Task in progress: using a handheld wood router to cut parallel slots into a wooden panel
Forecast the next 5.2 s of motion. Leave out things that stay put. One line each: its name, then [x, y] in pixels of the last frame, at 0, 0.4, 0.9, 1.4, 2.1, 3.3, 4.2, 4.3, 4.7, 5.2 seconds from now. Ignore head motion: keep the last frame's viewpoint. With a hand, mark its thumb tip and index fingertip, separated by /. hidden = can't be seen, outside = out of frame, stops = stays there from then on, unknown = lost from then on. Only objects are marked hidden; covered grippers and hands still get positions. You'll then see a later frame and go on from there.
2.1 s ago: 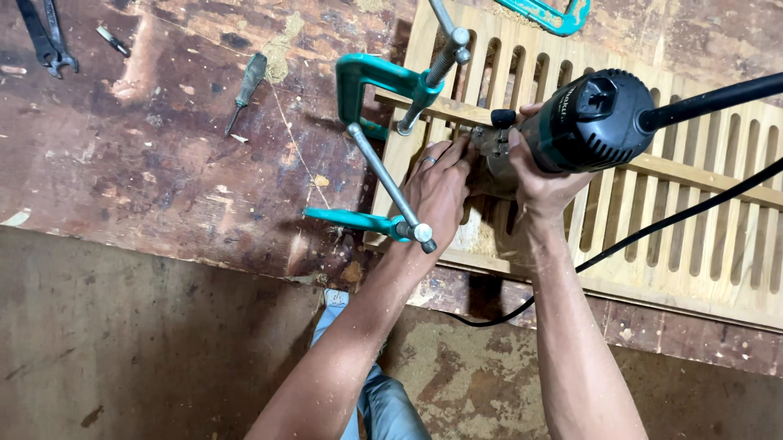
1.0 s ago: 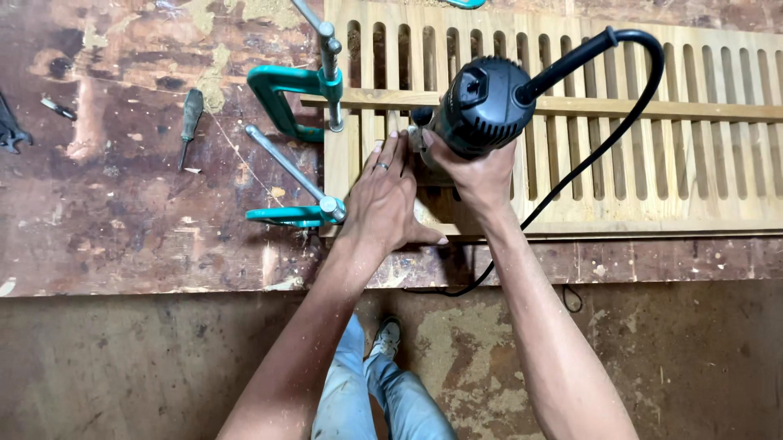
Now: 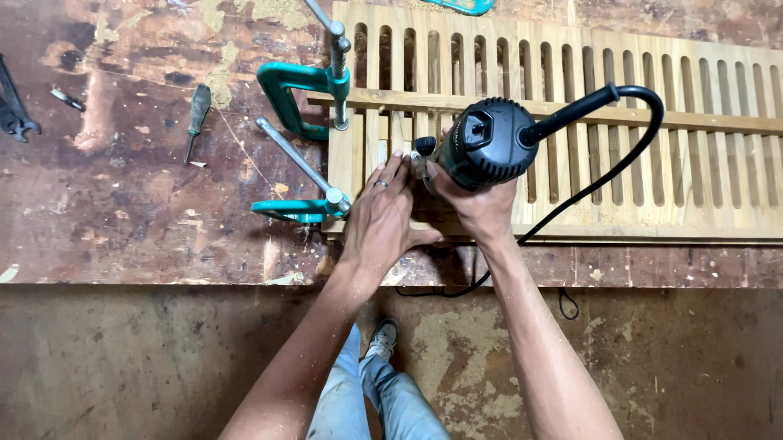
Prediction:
black and teal corded wood router: [475, 152] [473, 137] [476, 135] [479, 139] [479, 154] [483, 174] [473, 162] [471, 155] [472, 137] [477, 114]
left hand: [440, 242]/[412, 174] [453, 265]/[455, 236] [420, 250]/[415, 217] [405, 251]/[391, 195] [433, 251]/[413, 157] [426, 251]/[417, 165] [425, 245]/[409, 166] stops
right hand: [429, 169]/[451, 137] [424, 159]/[455, 125] [419, 155]/[450, 120] [425, 158]/[455, 124] [425, 172]/[454, 140] [433, 186]/[458, 155] [421, 170]/[450, 141] [422, 164]/[453, 135] [422, 147]/[456, 116] [428, 125]/[463, 91]

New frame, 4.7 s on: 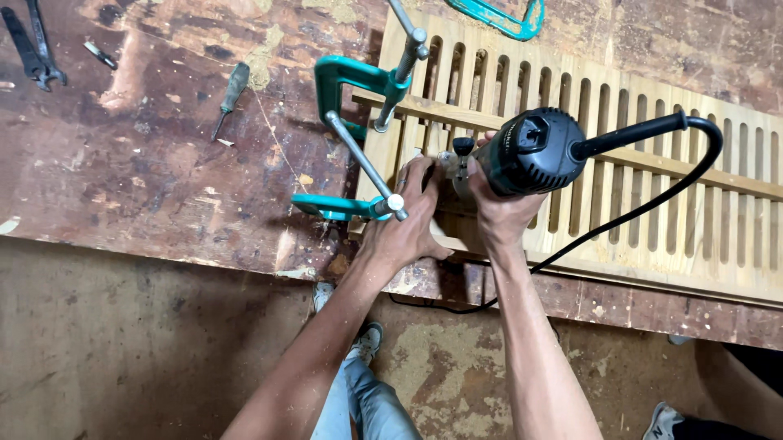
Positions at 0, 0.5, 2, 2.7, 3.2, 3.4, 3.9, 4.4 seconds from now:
black and teal corded wood router: [519, 158] [524, 136] [527, 126] [525, 151] [522, 171] [520, 179] [518, 191] [513, 187]
right hand: [465, 160]/[506, 134] [471, 138]/[514, 111] [464, 135]/[502, 106] [457, 153]/[498, 126] [459, 174]/[490, 148] [458, 181]/[486, 155] [461, 192]/[483, 172] [459, 188]/[480, 167]

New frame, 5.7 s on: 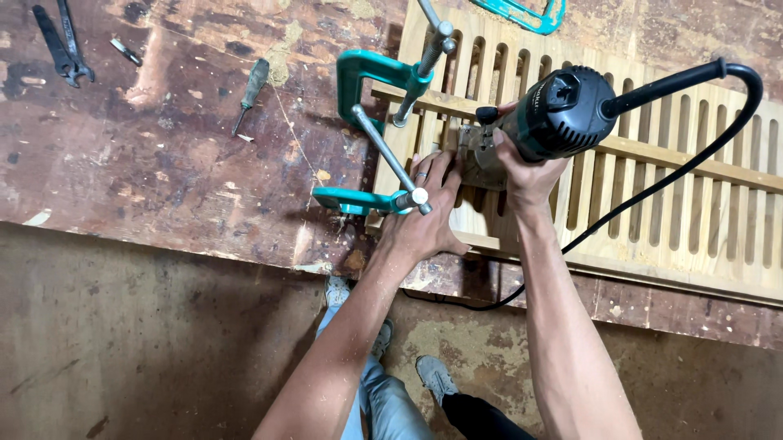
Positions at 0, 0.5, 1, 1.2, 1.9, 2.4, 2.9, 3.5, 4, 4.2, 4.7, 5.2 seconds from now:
black and teal corded wood router: [546, 123] [550, 116] [556, 119] [555, 122] [547, 172] [541, 189] [537, 193] [542, 164] [546, 146] [546, 123] [540, 94] [560, 88]
left hand: [462, 251]/[461, 162] [463, 252]/[462, 174] [463, 253]/[464, 173] [462, 256]/[464, 178] [451, 252]/[454, 219] [451, 251]/[454, 210] [459, 250]/[459, 200] [457, 222]/[467, 175] [464, 210]/[471, 167] [475, 204]/[473, 174] [480, 176]/[469, 152] [505, 182]/[486, 158]
right hand: [480, 125]/[520, 100] [481, 114]/[519, 92] [491, 128]/[529, 99] [493, 133]/[533, 102] [488, 173]/[522, 148] [489, 186]/[517, 165] [487, 186]/[518, 168] [494, 164]/[529, 141] [494, 147]/[528, 129] [503, 129]/[520, 123] [518, 83]/[540, 77] [531, 90]/[544, 80]

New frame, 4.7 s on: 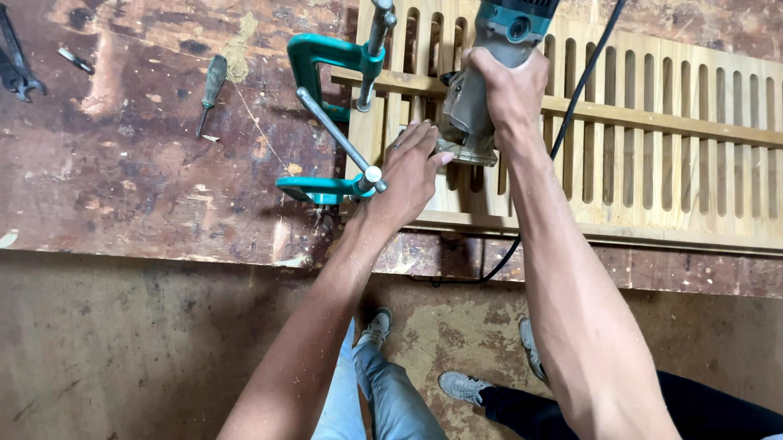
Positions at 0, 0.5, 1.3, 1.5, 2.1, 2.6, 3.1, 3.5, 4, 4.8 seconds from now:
black and teal corded wood router: [495, 64] [515, 55] [533, 90] [536, 102] [531, 140] [534, 141] [534, 138] [533, 135] [534, 123] [534, 106]
left hand: [448, 154]/[437, 130] [472, 157]/[453, 135] [473, 183]/[462, 150] [471, 190]/[462, 164] [457, 204]/[453, 174] [456, 204]/[455, 178] [451, 198]/[454, 173] [449, 195]/[453, 172] [452, 187]/[455, 158] [455, 171]/[461, 137]
right hand: [471, 54]/[495, 47] [486, 60]/[499, 49] [502, 89]/[511, 81] [489, 107]/[497, 95] [478, 145]/[503, 123] [485, 143]/[511, 122] [485, 139]/[516, 115] [480, 135]/[515, 110] [481, 125]/[513, 101] [481, 109]/[519, 82]

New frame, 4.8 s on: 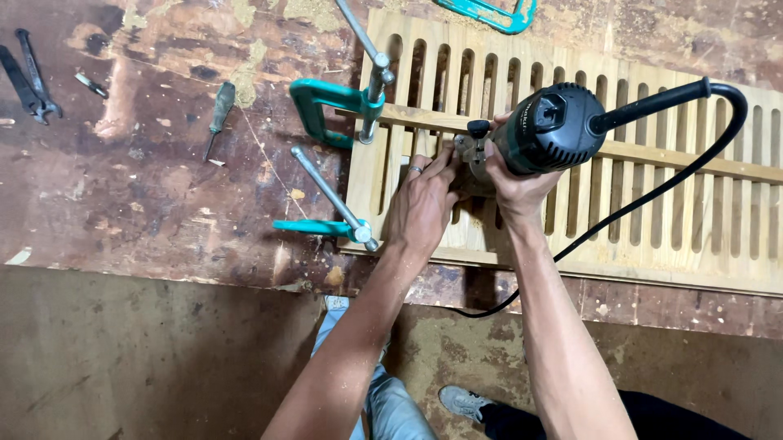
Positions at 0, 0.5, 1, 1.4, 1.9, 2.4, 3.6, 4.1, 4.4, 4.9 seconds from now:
black and teal corded wood router: [533, 138] [535, 140] [544, 139] [541, 151] [537, 180] [533, 199] [538, 201] [539, 203] [540, 211] [535, 211]
left hand: [453, 197]/[460, 164] [455, 197]/[462, 165] [473, 221]/[463, 161] [469, 270]/[455, 190] [470, 267]/[458, 200] [469, 272]/[452, 220] [472, 270]/[455, 208] [481, 269]/[461, 189] [474, 271]/[461, 191] [475, 274]/[455, 184]
right hand: [479, 140]/[517, 115] [480, 143]/[512, 118] [485, 146]/[512, 120] [484, 158]/[517, 131] [482, 185]/[510, 162] [482, 200]/[503, 179] [485, 203]/[507, 180] [487, 201]/[510, 176] [487, 209]/[514, 184] [481, 206]/[510, 184]

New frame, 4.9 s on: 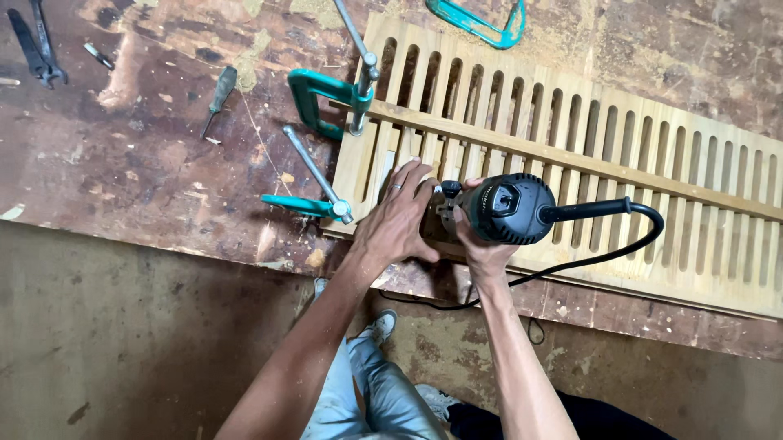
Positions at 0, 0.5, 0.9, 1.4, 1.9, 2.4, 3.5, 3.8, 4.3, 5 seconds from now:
black and teal corded wood router: [497, 210] [493, 205] [496, 184] [500, 152] [503, 142] [511, 145] [501, 201] [499, 213] [496, 212] [501, 162]
right hand: [451, 203]/[476, 184] [448, 196]/[473, 179] [446, 171]/[487, 150] [454, 148]/[482, 129] [456, 141]/[492, 117] [457, 148]/[484, 128] [454, 195]/[476, 176] [453, 208]/[475, 191] [449, 206]/[474, 187] [456, 161]/[478, 143]

